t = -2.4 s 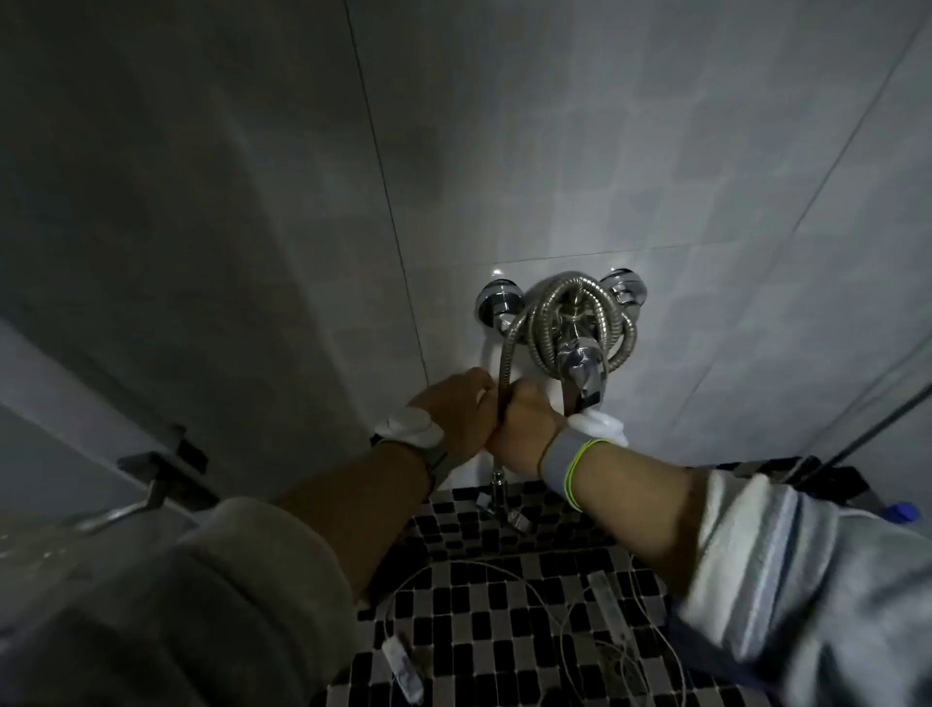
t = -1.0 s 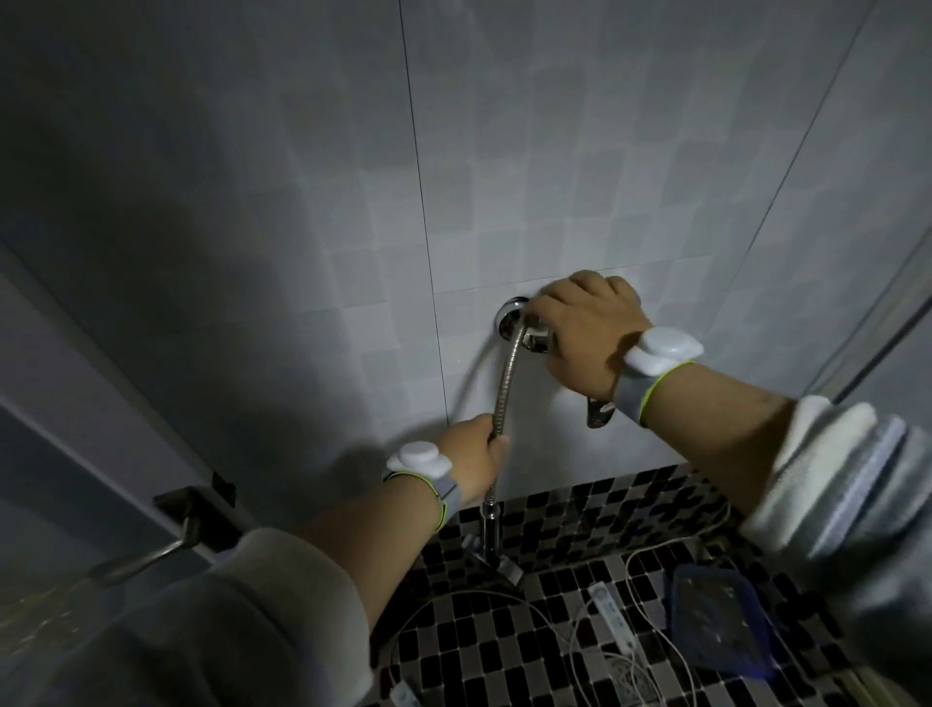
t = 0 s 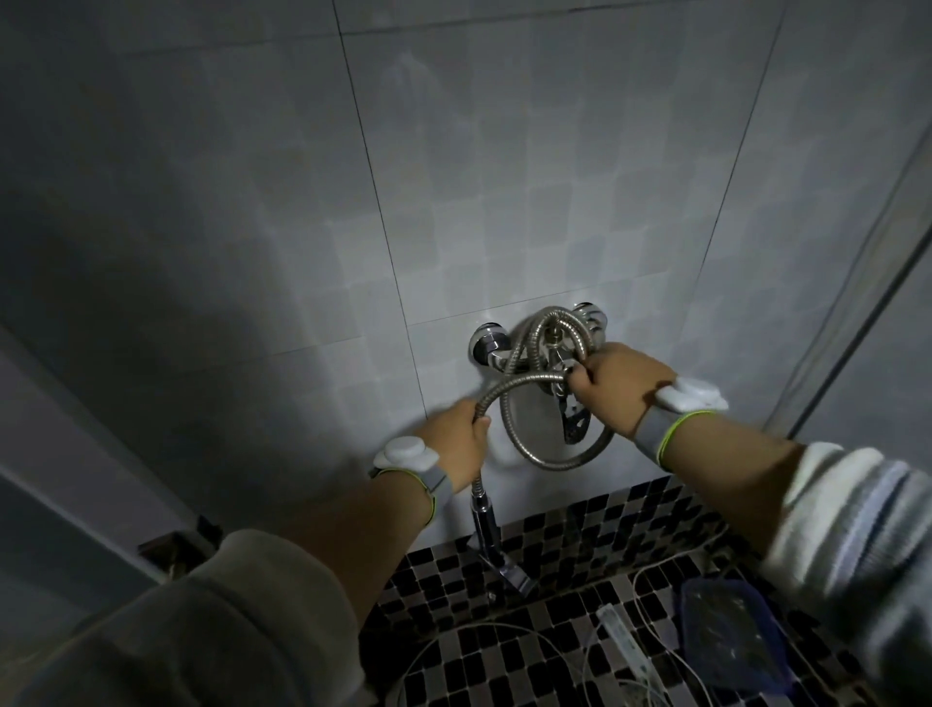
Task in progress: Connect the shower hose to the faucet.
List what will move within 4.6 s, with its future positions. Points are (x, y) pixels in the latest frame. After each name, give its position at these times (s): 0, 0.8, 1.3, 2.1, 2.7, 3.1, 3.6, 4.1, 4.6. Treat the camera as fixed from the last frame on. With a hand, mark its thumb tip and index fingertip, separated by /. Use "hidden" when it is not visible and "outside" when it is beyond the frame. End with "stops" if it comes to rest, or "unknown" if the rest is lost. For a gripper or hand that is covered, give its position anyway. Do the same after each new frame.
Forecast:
round chrome and black shower head: (499, 561) (454, 577) (476, 557) (474, 575) (468, 561) (462, 570) (452, 562) (443, 581) (449, 638)
flexible metal shower hose: (542, 379) (530, 388) (541, 372) (534, 434) (505, 441) (486, 447) (485, 446) (482, 434) (520, 487)
left hand: (486, 414)/(482, 425) (463, 423)/(459, 422) (485, 408)/(475, 421) (493, 423)/(483, 437) (481, 426)/(474, 439) (472, 425)/(463, 438) (469, 422)/(462, 436) (467, 438)/(455, 453) (496, 479)/(485, 496)
right hand: (574, 364)/(593, 392) (503, 345)/(508, 331) (576, 305)/(582, 321) (516, 342)/(520, 315) (509, 351)/(512, 324) (509, 354)/(511, 326) (503, 350)/(521, 324) (534, 371)/(546, 322) (557, 493)/(559, 475)

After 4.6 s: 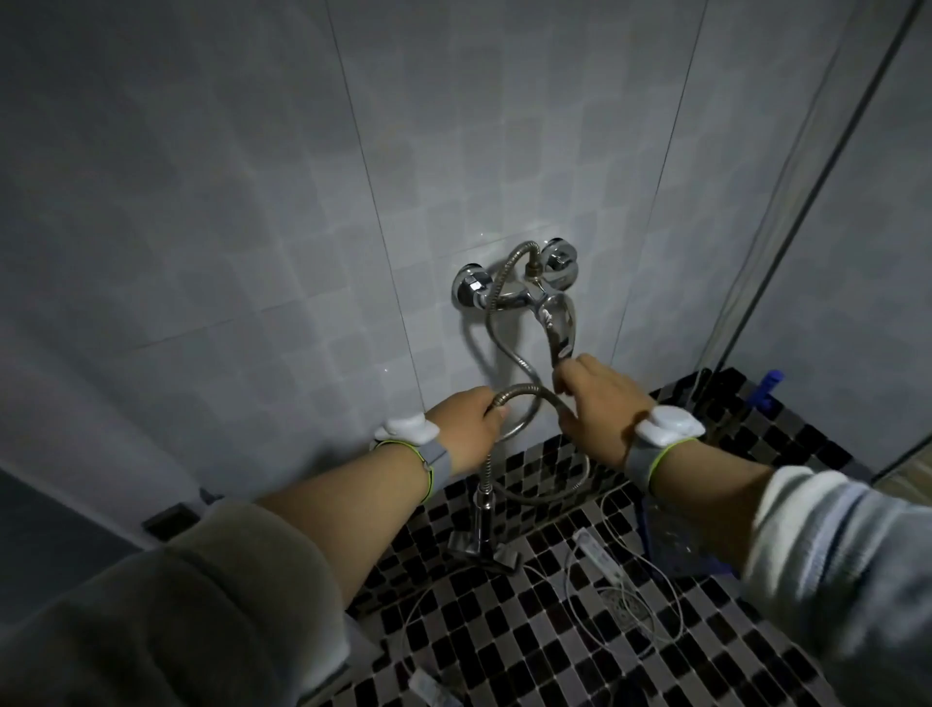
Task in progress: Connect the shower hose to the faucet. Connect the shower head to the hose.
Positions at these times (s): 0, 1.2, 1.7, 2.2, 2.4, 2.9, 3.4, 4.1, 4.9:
round chrome and black shower head: (482, 548) (682, 507) (642, 520) (650, 506) (673, 456) (712, 250) (778, 277) (712, 327) (571, 353)
flexible metal shower hose: (527, 408) (589, 460) (559, 400) (553, 365) (574, 436) (619, 516) (614, 524) (520, 470) (514, 455)
left hand: (504, 404)/(495, 422) (640, 356)/(631, 379) (663, 463)/(641, 451) (653, 416)/(640, 425) (620, 355)/(626, 397) (584, 384)/(573, 393) (587, 388)/(569, 398) (492, 381)/(471, 360) (474, 383)/(475, 377)
right hand: (561, 409)/(561, 391) (655, 447)/(653, 444) (671, 374)/(659, 381) (670, 391)/(654, 391) (690, 372)/(675, 355) (687, 338)/(676, 326) (684, 336)/(689, 340) (642, 353)/(642, 368) (512, 379)/(510, 387)

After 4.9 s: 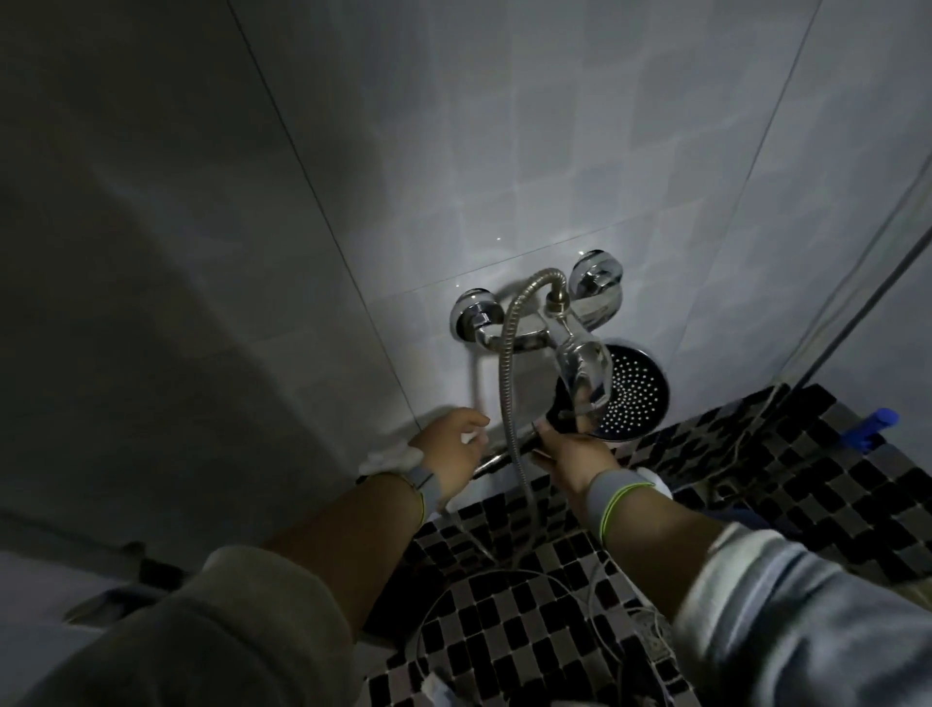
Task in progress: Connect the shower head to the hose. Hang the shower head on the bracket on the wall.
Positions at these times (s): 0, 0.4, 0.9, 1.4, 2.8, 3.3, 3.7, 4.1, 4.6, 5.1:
round chrome and black shower head: (615, 394) (523, 389) (470, 406) (448, 401) hidden hidden hidden hidden hidden hidden
flexible metal shower hose: (530, 525) (501, 565) (522, 582) (501, 627) outside (250, 552) outside outside outside outside
left hand: (484, 430)/(488, 418) (484, 469)/(480, 440) (451, 493)/(443, 458) (476, 496)/(464, 484) (519, 239)/(499, 251) outside unknown
right hand: (535, 423)/(533, 430) (482, 424)/(480, 460) (509, 448)/(497, 461) (479, 545)/(482, 515) outside unknown

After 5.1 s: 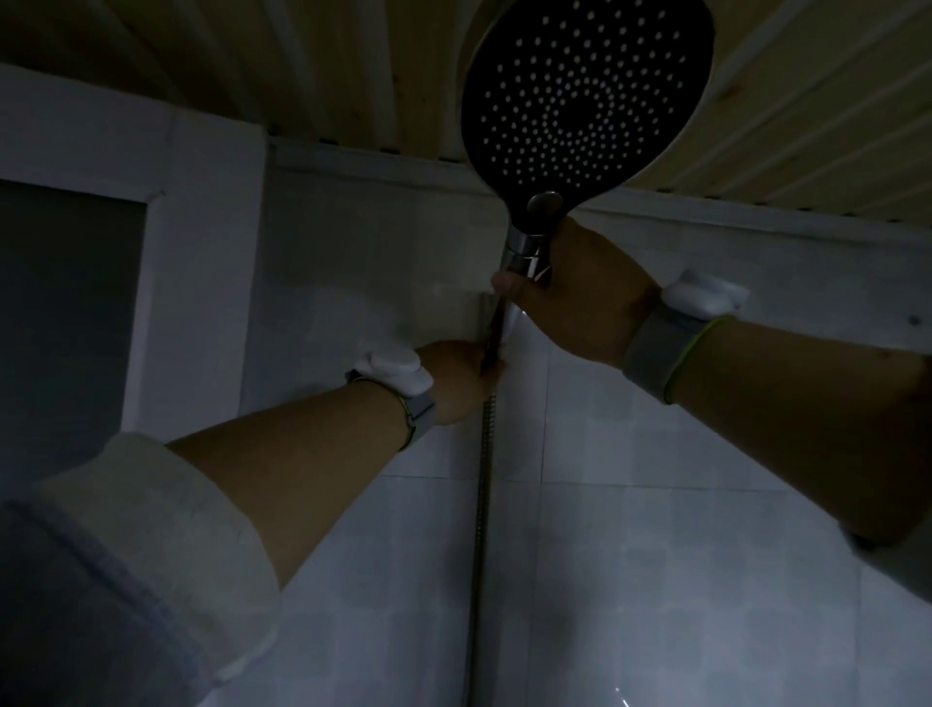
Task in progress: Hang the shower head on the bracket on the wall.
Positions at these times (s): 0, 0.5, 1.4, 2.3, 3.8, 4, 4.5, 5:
round chrome and black shower head: (580, 114) (566, 168) (582, 181) (534, 174) (505, 164) (506, 164) (503, 168) (533, 216)
flexible metal shower hose: (479, 554) (466, 555) (479, 545) (488, 548) (504, 559) (503, 556) (504, 568) outside
left hand: (502, 353)/(486, 354) (486, 363)/(465, 380) (494, 338)/(484, 342) (521, 344)/(481, 316) (532, 319)/(495, 306) (512, 336)/(489, 310) (484, 328)/(474, 297) (485, 378)/(494, 381)
right hand: (498, 272)/(512, 214) (487, 295)/(502, 260) (494, 315)/(504, 285) (505, 326)/(503, 297) (489, 337)/(494, 306) (513, 354)/(517, 310) (491, 321)/(491, 298) (509, 368)/(529, 319)

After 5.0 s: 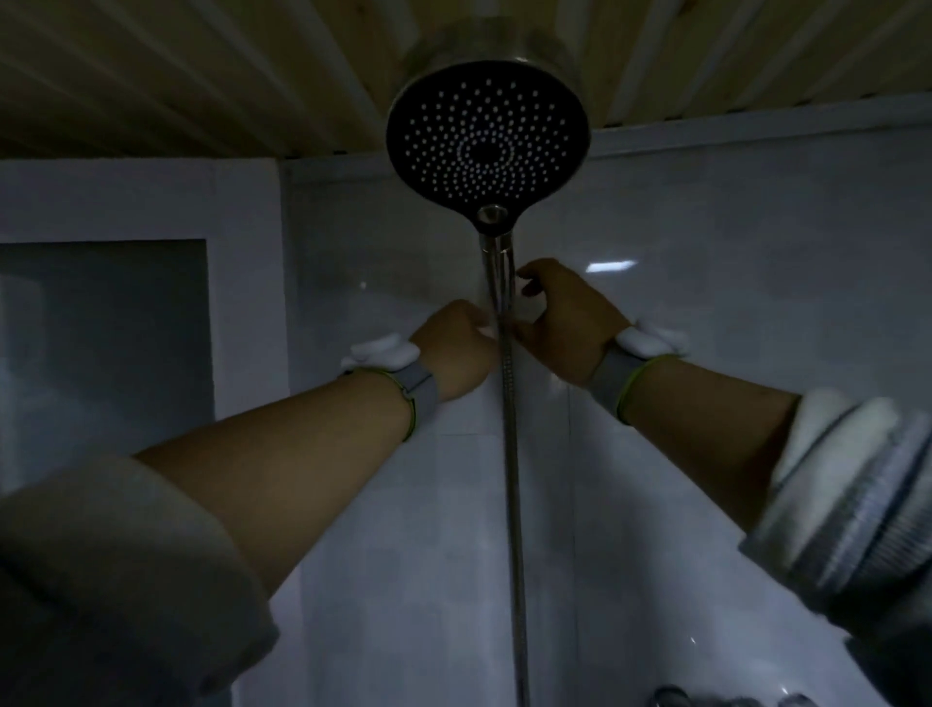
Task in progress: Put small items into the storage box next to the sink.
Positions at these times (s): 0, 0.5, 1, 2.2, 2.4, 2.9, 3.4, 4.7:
left hand: (484, 334)/(494, 335) (604, 493)/(604, 491) outside unknown
right hand: (504, 321)/(522, 273) (626, 494)/(634, 449) outside unknown

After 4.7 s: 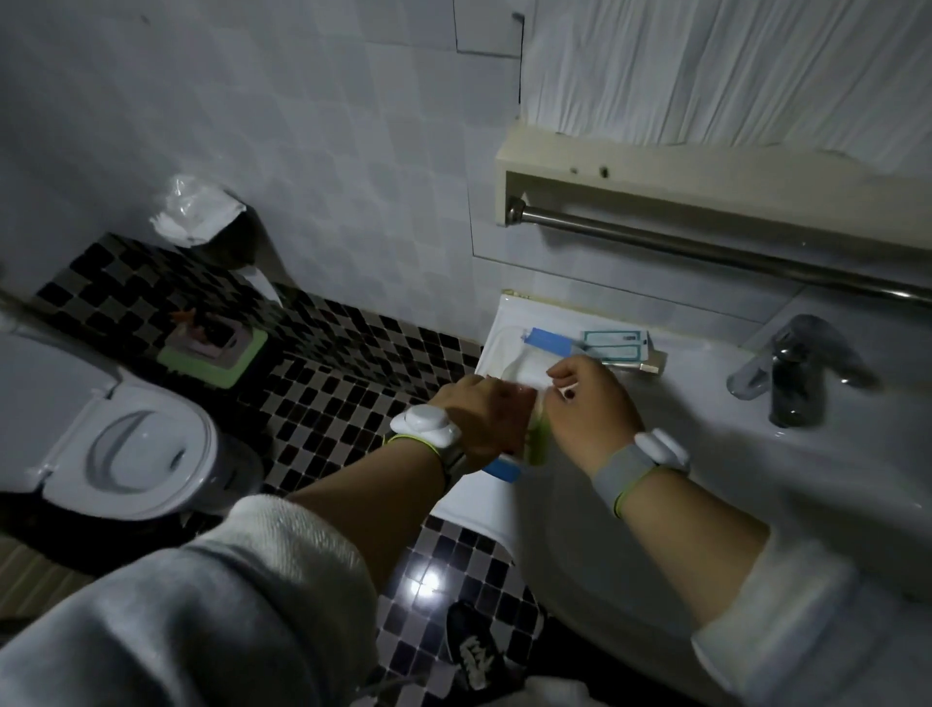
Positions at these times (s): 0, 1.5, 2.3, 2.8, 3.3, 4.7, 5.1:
small teal and white packets: (620, 348) (607, 355) (615, 362) (610, 353) (568, 311) (524, 351) (516, 380)
left hand: (509, 424)/(522, 395) (543, 407)/(540, 387) (540, 407)/(539, 385) (545, 406)/(540, 389) (571, 304)/(563, 327) (523, 412)/(514, 381) (509, 404)/(495, 378)
right hand: (549, 388)/(549, 376) (604, 372)/(608, 354) (605, 360)/(631, 354) (614, 341)/(610, 346) (574, 311)/(566, 299) (540, 353)/(541, 349) (550, 365)/(539, 374)

